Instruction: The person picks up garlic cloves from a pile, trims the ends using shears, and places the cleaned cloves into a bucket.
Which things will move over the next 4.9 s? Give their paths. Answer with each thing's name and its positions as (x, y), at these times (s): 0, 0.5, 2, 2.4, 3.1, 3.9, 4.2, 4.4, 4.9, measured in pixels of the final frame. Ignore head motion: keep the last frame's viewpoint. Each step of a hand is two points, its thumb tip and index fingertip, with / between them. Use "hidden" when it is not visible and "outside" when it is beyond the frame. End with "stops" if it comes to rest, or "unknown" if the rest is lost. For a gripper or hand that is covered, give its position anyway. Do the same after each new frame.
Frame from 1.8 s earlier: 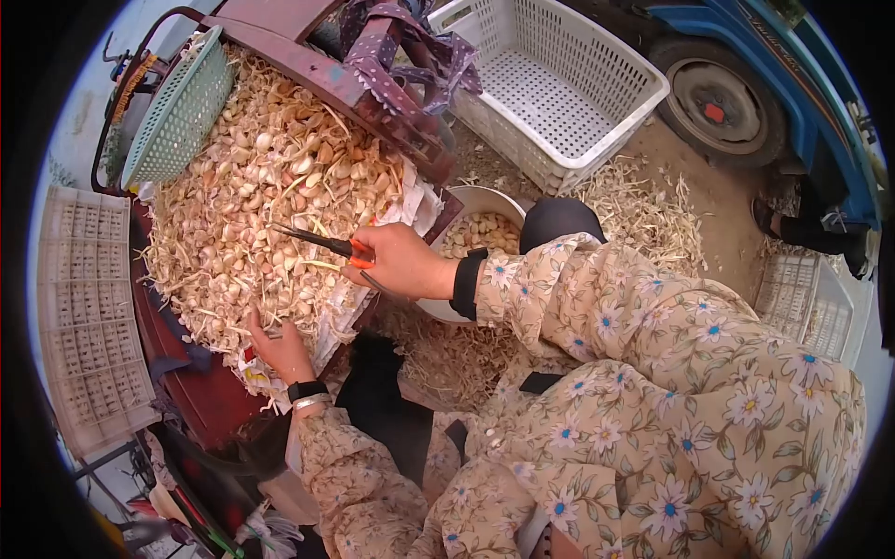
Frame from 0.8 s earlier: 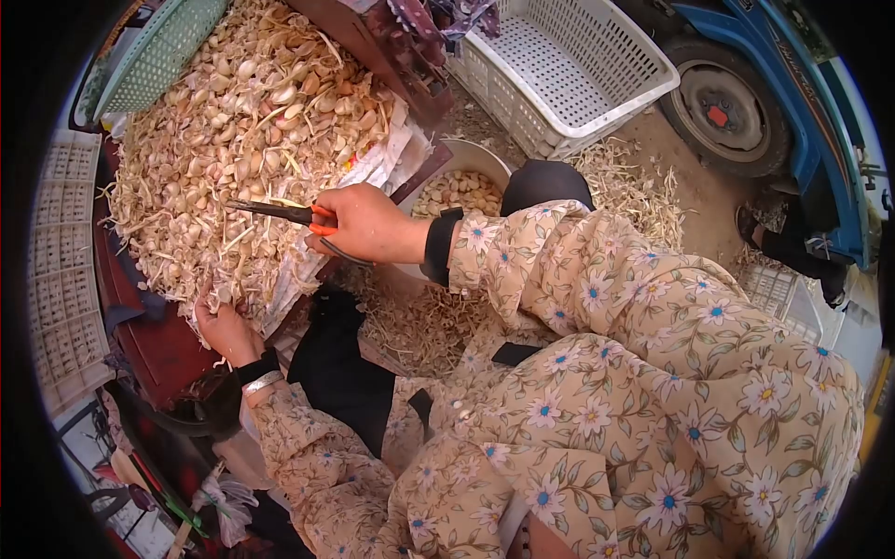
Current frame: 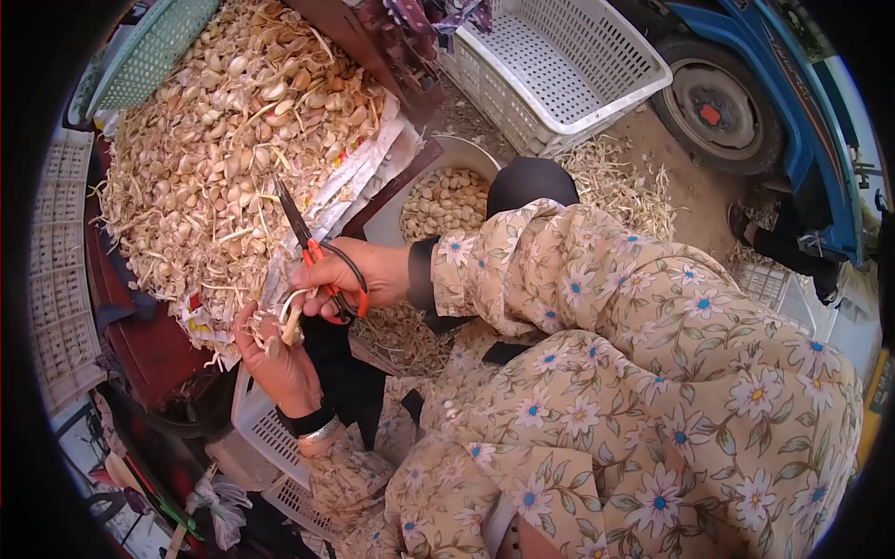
orange-handled shears: (309, 246) (308, 329) (304, 278) (300, 233) (308, 310) (323, 332) (327, 340) (332, 356) (331, 324)
garlic clove: hidden hidden hidden (245, 247) (323, 340) (268, 361) (267, 360) (274, 376) hidden
left hand: (262, 315)/(249, 303) (334, 342)/(313, 317) (241, 330)/(231, 319) (254, 248)/(241, 240) (337, 332)/(326, 329) (265, 369)/(269, 359) (269, 372)/(272, 364) (272, 384)/(275, 379) (236, 362)/(231, 355)
right hand: (290, 275)/(297, 288) (345, 339)/(336, 315) (308, 315)/(319, 310) (298, 266)/(309, 270) (326, 326)/(334, 309) (338, 365)/(344, 318) (337, 370)/(361, 334) (338, 382)/(375, 361) (323, 354)/(368, 335)

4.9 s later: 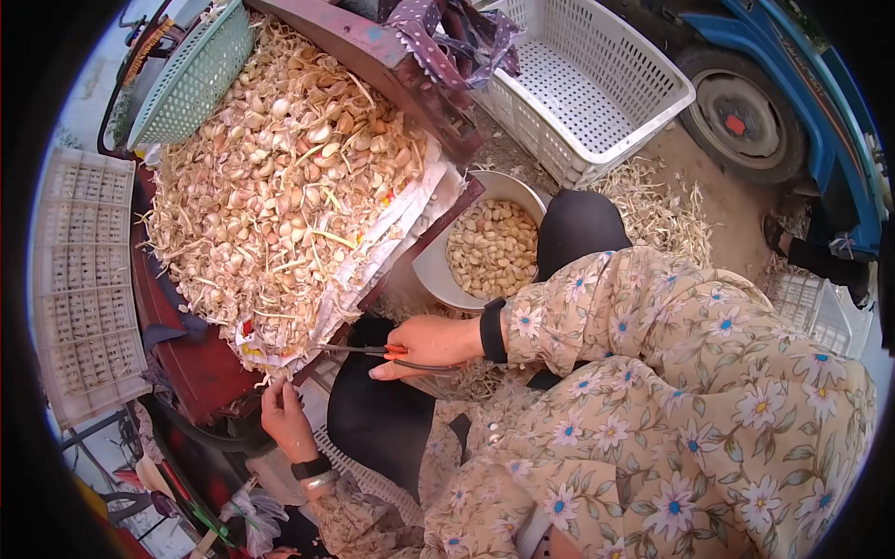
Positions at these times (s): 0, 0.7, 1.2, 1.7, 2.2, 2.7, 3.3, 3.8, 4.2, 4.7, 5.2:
orange-handled shears: (386, 352) (366, 314) (372, 336) (382, 306) (377, 273) (378, 273) (364, 312) (370, 326) (376, 336) (377, 334) (374, 302)
garlic clove: hidden (307, 325) (319, 359) hidden hidden hidden hidden hidden hidden hidden hidden
garlic clove: hidden hidden hidden hidden hidden (295, 276) (306, 330) (321, 349) (325, 357) (388, 383) (307, 438)
left hand: (290, 384)/(285, 378) (308, 329)/(300, 317) (329, 364)/(323, 353) (322, 446)/(322, 446) (316, 274)/(310, 258) (307, 273)/(299, 271) (289, 335)/(300, 329) (311, 357)/(321, 349) (315, 364)/(323, 353) (393, 374)/(385, 376) (319, 422)/(314, 428)
right hand: (379, 379)/(421, 363) (371, 342)/(389, 306) (383, 360)/(393, 325) (364, 319)/(406, 337) (360, 289)/(393, 309) (362, 293)/(390, 308) (369, 342)/(381, 304) (378, 352)/(389, 314) (384, 365)/(408, 330) (370, 368)/(399, 361) (365, 331)/(395, 335)

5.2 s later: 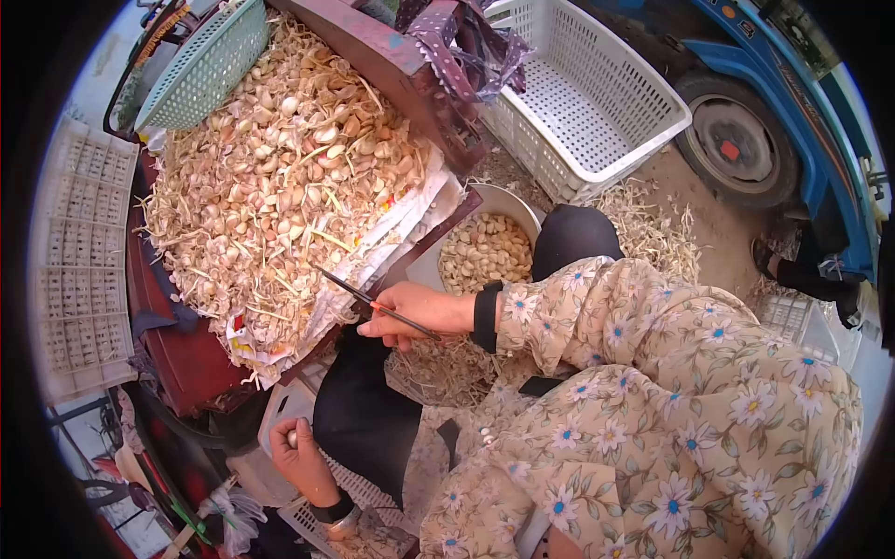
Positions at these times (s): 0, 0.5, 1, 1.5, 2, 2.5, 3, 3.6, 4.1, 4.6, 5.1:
orange-handled shears: (371, 302) (373, 273) (370, 276) (363, 312) (369, 314) (380, 325) (378, 317) (383, 317) (386, 237) (392, 293) (396, 295)
garlic clove: hidden hidden hidden (302, 308) (311, 325) (323, 333) (319, 333) (332, 338) (437, 307) (334, 321) (338, 321)
left hand: (306, 421)/(300, 427) (269, 275)/(263, 267) (268, 293)/(261, 280) (292, 318)/(282, 302) (312, 332)/(295, 321) (319, 337)/(305, 327) (319, 342)/(302, 329) (326, 345)/(316, 331) (438, 304)/(427, 297) (337, 328)/(321, 320) (340, 329)/(322, 322)
right hand: (360, 330)/(388, 337) (360, 301)/(383, 313) (361, 306)/(380, 313) (370, 341)/(383, 308) (374, 339)/(388, 306) (383, 354)/(410, 329) (388, 344)/(404, 308) (384, 346)/(415, 320) (370, 264)/(412, 263) (410, 323)/(418, 278) (406, 324)/(419, 284)

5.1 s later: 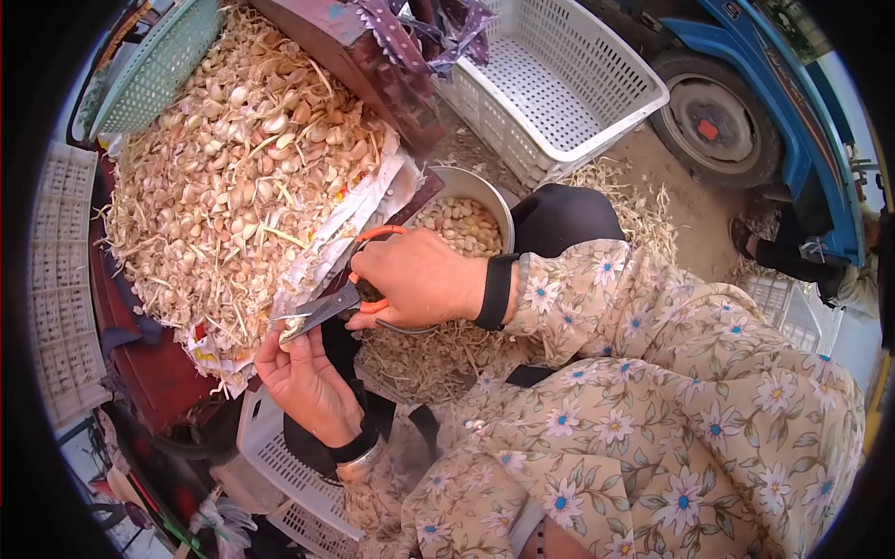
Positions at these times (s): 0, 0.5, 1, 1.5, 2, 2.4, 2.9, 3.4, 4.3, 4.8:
orange-handled shears: (350, 295) (355, 291) (352, 204) (333, 225) (334, 233) (332, 235) (336, 217) (345, 190) stops
garlic clove: hidden hidden hidden hidden hidden (282, 263) (265, 275) (334, 254) hidden hidden
left hand: (293, 336)/(275, 329) (298, 338)/(283, 334) (428, 255)/(423, 250) (260, 259)/(250, 249) (244, 276)/(240, 275) (294, 261)/(284, 253) (274, 274)/(275, 270) (330, 267)/(337, 250) (267, 197)/(269, 182) (184, 286)/(199, 281)
right hand: (362, 327)/(374, 280) (358, 322)/(389, 285) (341, 239)/(383, 221) (329, 260)/(363, 236) (327, 267)/(361, 246) (326, 267)/(360, 250) (327, 251)/(364, 237) (336, 226)/(374, 201) (334, 234)/(374, 209) (322, 229)/(368, 234)

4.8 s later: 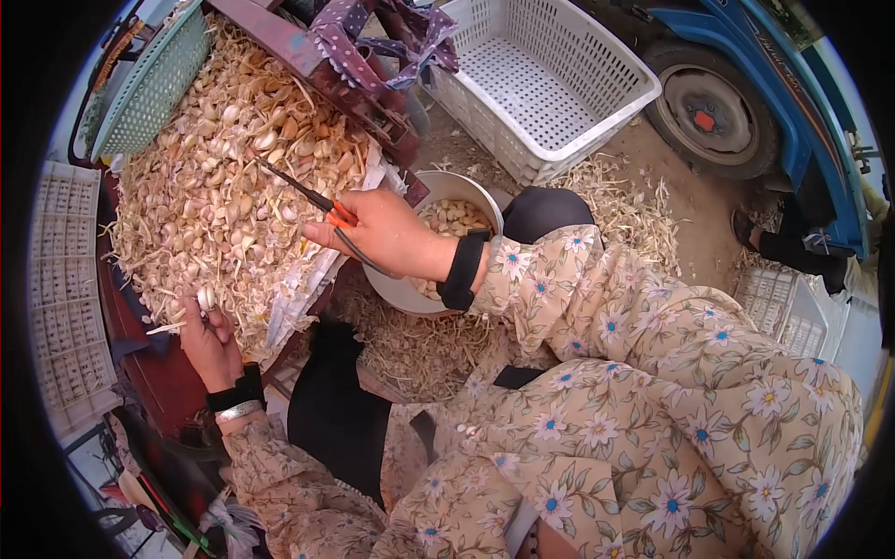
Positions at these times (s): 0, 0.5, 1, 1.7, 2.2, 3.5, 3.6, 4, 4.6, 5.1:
orange-handled shears: (329, 207) (300, 282) (300, 278) (307, 335) (331, 326) (329, 321) (328, 318) (319, 309) (315, 301) (314, 294)
garlic clove with stem: (206, 299) (288, 319) (306, 320) (322, 344) (280, 356) (281, 476) hidden hidden hidden hidden
left hand: (186, 297)/(200, 292) (276, 316)/(291, 316) (367, 375)/(357, 353) (312, 357)/(308, 333) (281, 366)/(267, 353) (277, 471)/(275, 471) (302, 482)/(299, 483) (263, 426)/(257, 418) (248, 289)/(240, 294) (241, 296)/(236, 282)
right hand: (307, 242)/(352, 243) (299, 321)/(313, 315) (305, 319)/(303, 329) (331, 360)/(311, 341) (345, 353)/(350, 310) (328, 354)/(359, 322) (329, 351)/(360, 319) (318, 340)/(352, 313) (315, 333)/(349, 303) (314, 327)/(347, 300)

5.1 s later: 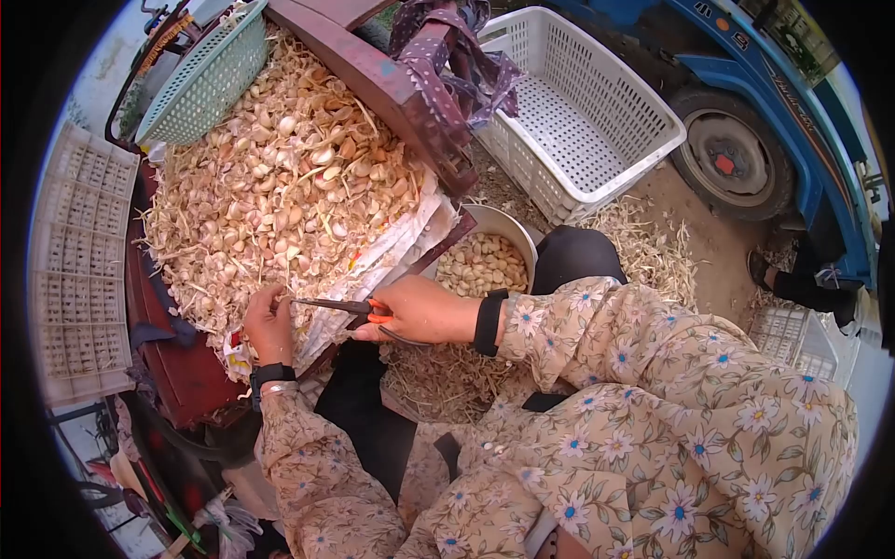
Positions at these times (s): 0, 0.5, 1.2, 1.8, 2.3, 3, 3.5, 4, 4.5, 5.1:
orange-handled shears: (364, 309) (362, 299) (362, 296) (360, 336) (363, 332) (362, 305) (361, 299) stops
garlic clove: hidden (277, 286) (284, 341) (305, 353) (320, 430) hidden hidden hidden hidden hidden
garlic clove with stem: hidden hidden hidden hidden hidden hidden hidden hidden (260, 330) (323, 335)
left hand: (281, 303)/(278, 289) (284, 290)/(281, 276) (285, 337)/(264, 316) (313, 365)/(295, 344) (322, 426)/(309, 424) (316, 474)/(291, 461) (294, 342)/(289, 331) (297, 343)/(288, 336) (272, 321)/(265, 318) (314, 335)/(309, 332)
right hand: (362, 339)/(394, 318) (360, 330)/(395, 315) (356, 326)/(391, 311) (372, 364)/(384, 326) (363, 364)/(395, 340) (355, 333)/(393, 325) (355, 327)/(390, 317) (354, 328)/(390, 317) (353, 328)/(390, 319) (342, 328)/(348, 329)

